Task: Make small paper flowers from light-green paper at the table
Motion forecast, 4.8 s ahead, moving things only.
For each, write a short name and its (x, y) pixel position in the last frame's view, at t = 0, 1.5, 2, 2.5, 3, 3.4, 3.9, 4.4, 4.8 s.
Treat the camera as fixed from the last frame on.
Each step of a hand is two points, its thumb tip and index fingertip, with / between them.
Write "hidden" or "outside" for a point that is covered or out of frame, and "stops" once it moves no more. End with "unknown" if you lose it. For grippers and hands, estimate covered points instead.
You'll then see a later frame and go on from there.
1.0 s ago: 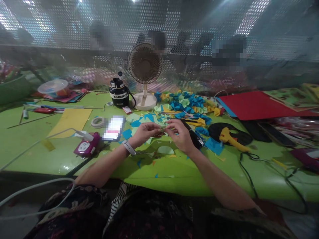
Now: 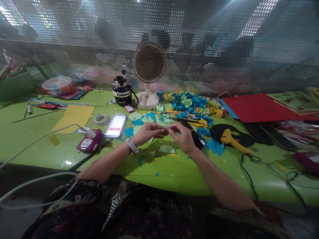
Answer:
black-handled scissors: hidden hidden hidden (185, 144) (185, 144) (192, 145) (176, 127) (172, 134) (172, 134)
thin white tape strip: (166, 128) (166, 131) (165, 129) (158, 134) (158, 137) (160, 136) (160, 128) (163, 130) (163, 130)
left hand: (166, 131)/(166, 131) (168, 131)/(165, 136) (166, 128)/(162, 131) (162, 125)/(159, 127) (165, 129)/(161, 131) (165, 127)/(162, 130) (161, 120)/(157, 123) (164, 123)/(160, 126) (164, 123)/(160, 126)
right hand: (168, 129)/(168, 130) (167, 128)/(171, 134) (166, 128)/(170, 134) (187, 123)/(189, 129) (189, 152)/(191, 150) (196, 153)/(198, 150) (174, 136)/(177, 137) (168, 142)/(173, 140) (168, 142)/(173, 140)

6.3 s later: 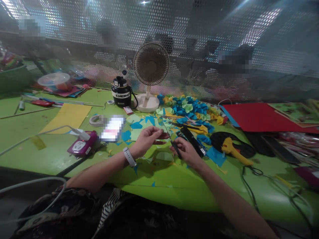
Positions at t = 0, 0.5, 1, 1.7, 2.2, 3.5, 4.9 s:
black-handled scissors: (172, 141) (172, 142) (172, 143) (172, 143) (172, 143) (169, 135) (165, 137)
thin white tape strip: (163, 137) (163, 136) (163, 136) (164, 136) (164, 136) (160, 132) (173, 144)
left hand: (165, 130)/(160, 133) (163, 129)/(160, 132) (164, 129)/(160, 132) (164, 129)/(161, 132) (163, 128)/(160, 131) (160, 130)/(161, 128) (163, 158)/(160, 154)
right hand: (167, 149)/(174, 148) (167, 149)/(174, 149) (168, 149)/(175, 150) (168, 149)/(175, 150) (168, 149)/(175, 151) (170, 140)/(173, 141) (172, 145)/(176, 147)

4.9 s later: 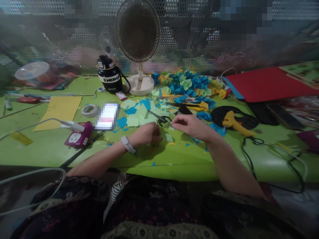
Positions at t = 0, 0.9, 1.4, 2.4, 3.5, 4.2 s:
half-round light-green paper piece: (167, 138) (166, 130) (165, 130) (166, 123) (163, 117) (144, 96)
thin white tape strip: (170, 124) (169, 128) (166, 128) (167, 119) (175, 114) (187, 99)
left hand: (162, 139)/(159, 136) (164, 131)/(167, 126) (166, 133)/(165, 125) (165, 126)/(163, 123) (161, 119)/(155, 120) (142, 99)/(138, 101)
right hand: (169, 126)/(173, 127) (169, 130)/(172, 132) (167, 130)/(171, 131) (167, 125)/(170, 119) (174, 117)/(177, 113) (182, 108)/(187, 108)

